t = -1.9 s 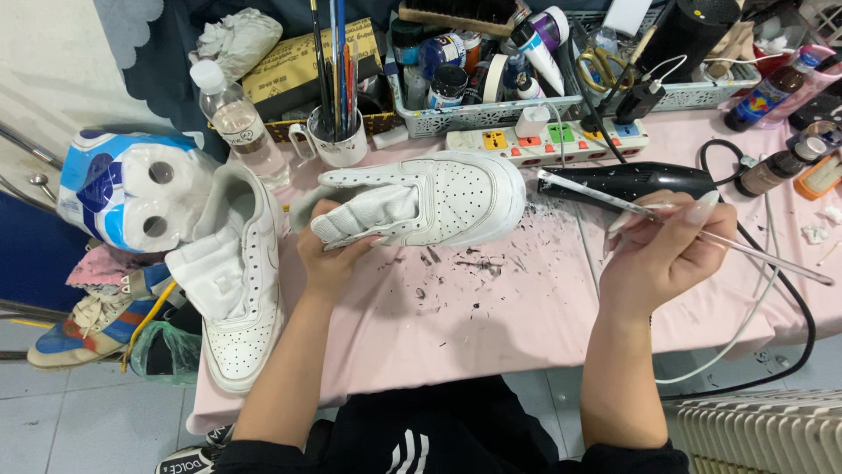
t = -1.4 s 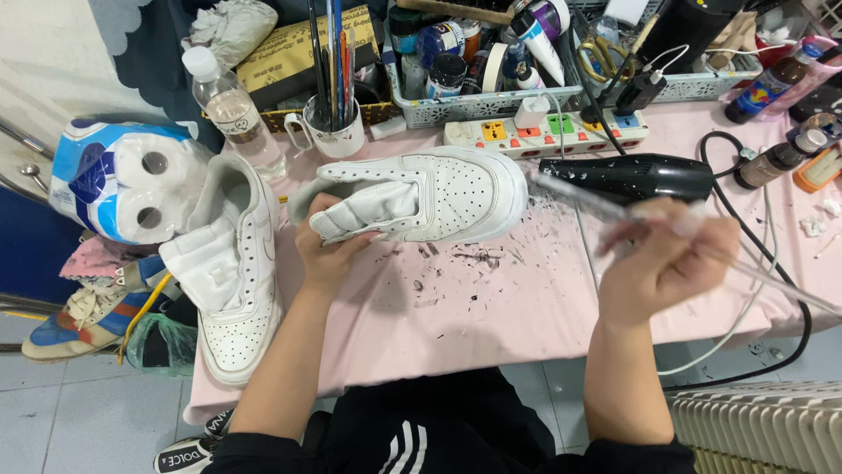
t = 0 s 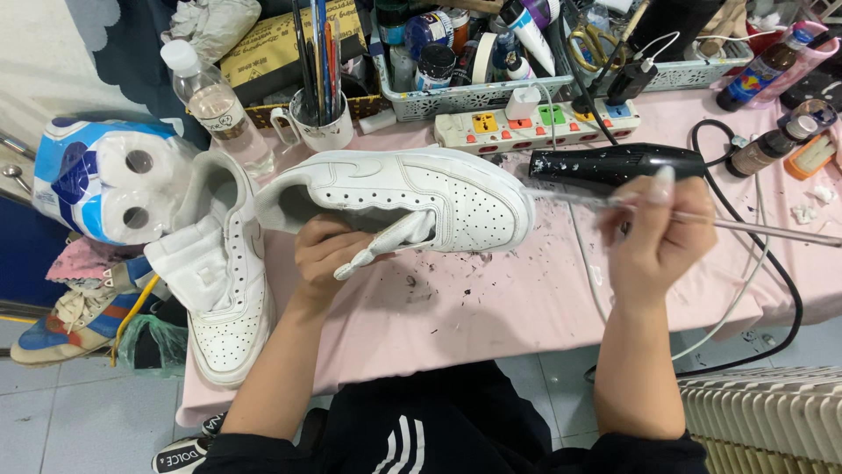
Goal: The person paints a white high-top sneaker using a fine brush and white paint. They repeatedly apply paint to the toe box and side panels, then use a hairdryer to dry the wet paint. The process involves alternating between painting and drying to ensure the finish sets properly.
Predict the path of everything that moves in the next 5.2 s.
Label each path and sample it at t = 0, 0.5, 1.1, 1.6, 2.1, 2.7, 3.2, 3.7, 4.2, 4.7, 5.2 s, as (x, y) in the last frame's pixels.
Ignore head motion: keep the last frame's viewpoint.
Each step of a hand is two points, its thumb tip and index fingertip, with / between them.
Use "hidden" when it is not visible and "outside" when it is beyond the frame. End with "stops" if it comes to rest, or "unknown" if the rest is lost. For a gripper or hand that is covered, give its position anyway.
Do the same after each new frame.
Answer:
white sneaker: (397, 201) (396, 200) (393, 194) (399, 193) (394, 185) stops
clear-handled paintbrush: (684, 216) (682, 212) (680, 235) (667, 235) (623, 302) (610, 305) (672, 207) (608, 310) (615, 271) (625, 278) (600, 306)
left hand: (392, 248)/(377, 238) (391, 245)/(377, 238) (387, 236)/(369, 229) (382, 237)/(364, 225) (378, 235)/(356, 219) (372, 229)/(346, 215) (371, 230)/(349, 217) (371, 227)/(348, 214) stops
right hand: (664, 181)/(643, 212) (664, 174)/(642, 204) (661, 201)/(642, 222) (666, 208)/(642, 221) (622, 268)/(607, 273) (603, 267)/(591, 276) (655, 176)/(640, 198) (594, 277)/(596, 277) (614, 242)/(605, 242) (633, 259)/(625, 254) (613, 298)/(611, 287)

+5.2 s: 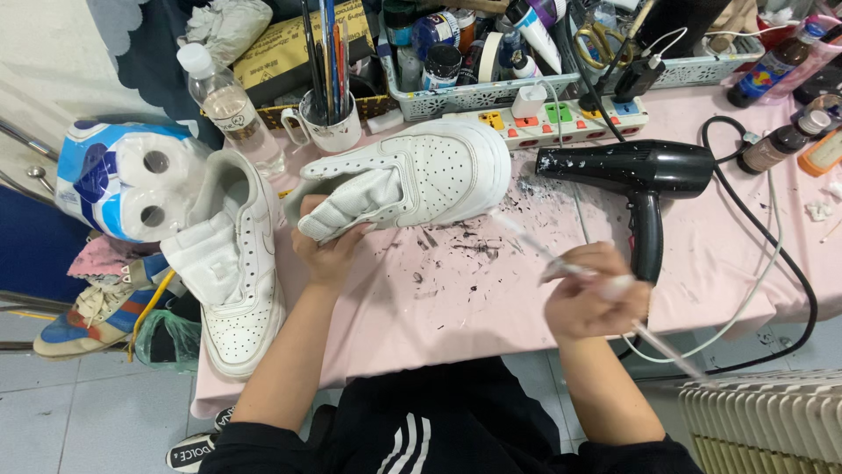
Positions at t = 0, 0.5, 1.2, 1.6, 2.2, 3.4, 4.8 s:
white sneaker: (400, 176) (403, 178) (404, 186) (404, 186) (403, 179) (398, 184) (385, 187)
clear-handled paintbrush: (601, 298) (639, 316) (662, 262) (679, 295) (616, 310) hidden (511, 257)
black hairdryer: (638, 169) (638, 169) (638, 169) (638, 169) (638, 169) (638, 169) (685, 93)
left hand: (372, 222)/(349, 206) (375, 227)/(351, 211) (385, 234)/(361, 218) (385, 233)/(362, 216) (378, 225)/(355, 212) (357, 223)/(336, 203) (386, 233)/(386, 226)
right hand: (614, 290)/(613, 279) (641, 294)/(636, 293) (640, 218)/(638, 227) (666, 257)/(656, 268) (614, 277)/(605, 274) (533, 229)/(522, 212) (678, 185)/(693, 138)

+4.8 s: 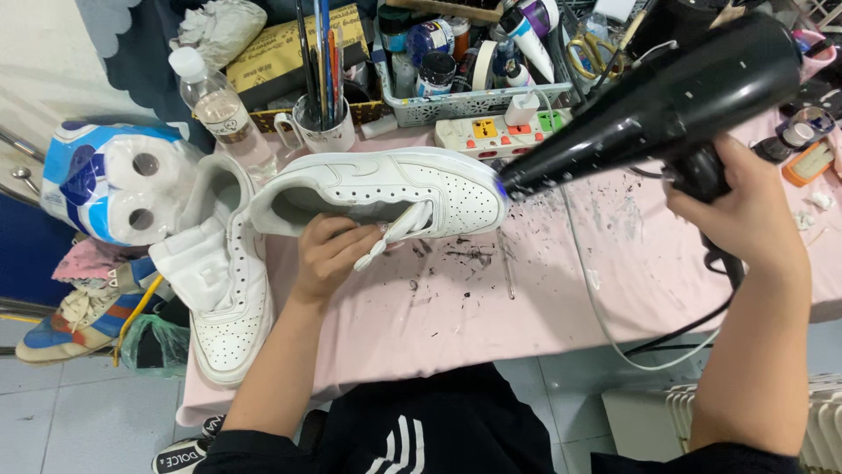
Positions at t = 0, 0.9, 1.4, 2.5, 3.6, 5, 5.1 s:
black hairdryer: (674, 105) (654, 85) (701, 134) (697, 256) (697, 173) (633, 166) (627, 177)
left hand: (382, 239)/(382, 232) (382, 244)/(388, 236) (381, 231)/(366, 224) (369, 228)/(349, 210) (376, 243)/(371, 239) (373, 234)/(351, 224) (370, 236)/(347, 219)
right hand: (669, 193)/(682, 148) (663, 167)/(671, 118) (677, 216)/(700, 191) (661, 278)/(711, 251) (692, 238)/(719, 230) (625, 222)/(644, 207) (616, 223)/(643, 209)

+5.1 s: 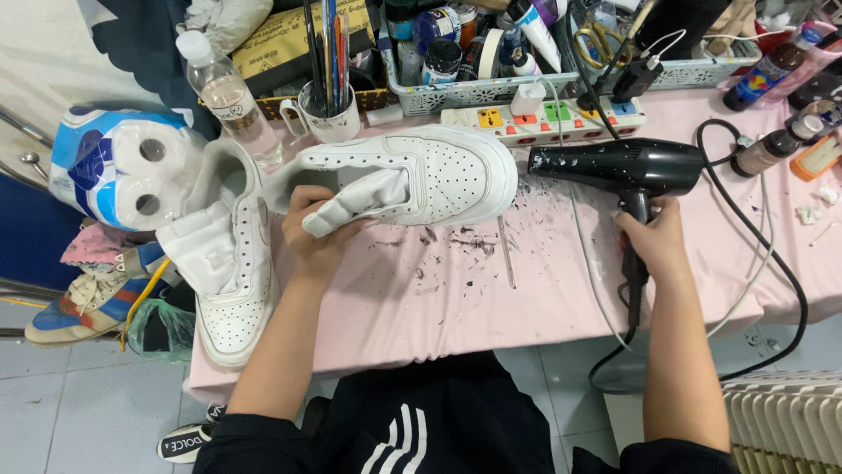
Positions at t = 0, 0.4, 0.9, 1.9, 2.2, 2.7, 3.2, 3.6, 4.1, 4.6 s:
white sneaker: (395, 176) (404, 189) (408, 196) (403, 223) (405, 211) (405, 207) (357, 196) (343, 203) (356, 199) (366, 187)
small jar of white paint: hidden hidden hidden (411, 159) (411, 159) (414, 159) (417, 159) (418, 159) (426, 162) (457, 175)
left hand: (373, 220)/(350, 203) (357, 214)/(342, 191) (358, 197)/(351, 181) (340, 209)/(339, 179) (353, 201)/(348, 180) (384, 185)/(380, 175) (306, 169)/(309, 155) (297, 194)/(295, 178) (318, 195)/(314, 179) (325, 179)/(319, 162)
right hand: (617, 212)/(645, 199) (542, 204)/(545, 188) (510, 213)/(514, 167) (445, 299)/(494, 222) (460, 282)/(507, 189) (482, 228)/(496, 182) (490, 197)/(470, 173) (405, 183)/(448, 138) (408, 186)/(441, 135) (472, 204)/(494, 152)

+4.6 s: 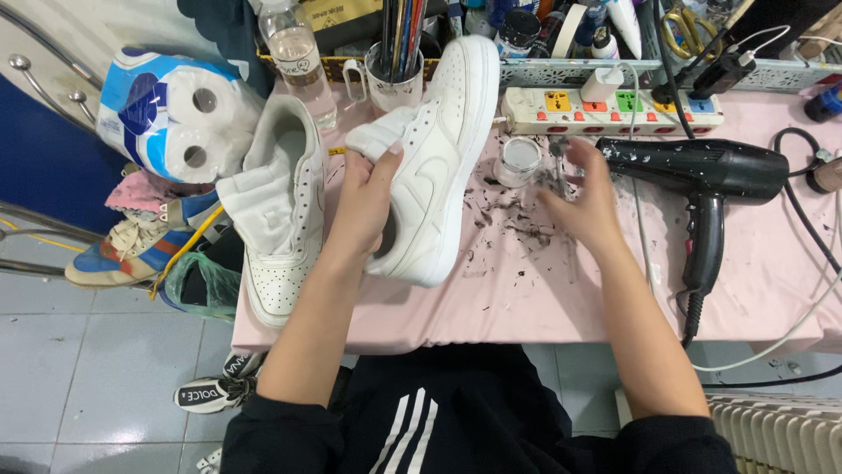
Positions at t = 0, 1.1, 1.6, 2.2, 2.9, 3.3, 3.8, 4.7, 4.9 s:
white sneaker: (437, 161) (483, 84) (495, 81) (490, 80) (484, 78) stops
clear-handled paintbrush: (560, 182) (660, 107) (591, 134) (579, 162) (562, 200) (526, 232) (526, 228) (543, 208) (513, 241)
left hand: (396, 148)/(388, 128) (459, 87)/(431, 50) (477, 88)/(448, 50) (465, 83)/(441, 45) (451, 77)/(436, 61) (448, 79)/(432, 58) (448, 77)/(427, 61) (455, 119)/(433, 95) (452, 120)/(434, 98)
right hand: (538, 191)/(576, 138) (606, 102)/(591, 101) (550, 142)/(551, 137) (551, 165)/(552, 168) (533, 181)/(537, 186) (502, 215)/(502, 219) (506, 215)/(510, 214) (524, 189)/(530, 190) (498, 214)/(499, 221)

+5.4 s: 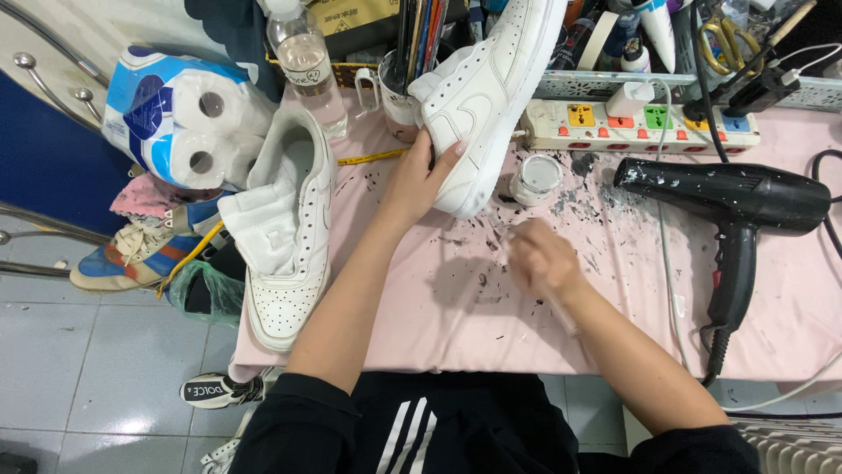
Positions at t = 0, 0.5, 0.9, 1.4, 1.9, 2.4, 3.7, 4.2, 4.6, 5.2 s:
clear-handled paintbrush: (529, 274) (537, 271) (534, 264) (517, 267) (509, 268) (513, 276) (514, 280) (571, 216) (544, 238) (508, 280)
right hand: (514, 239)/(529, 254) (516, 230)/(519, 239) (508, 237)/(507, 235) (504, 246)/(496, 250) (493, 253)/(493, 250) (497, 252)/(500, 248) (499, 261)/(496, 251) (548, 197)/(553, 194) (509, 225)/(511, 225) (493, 268)/(493, 260)

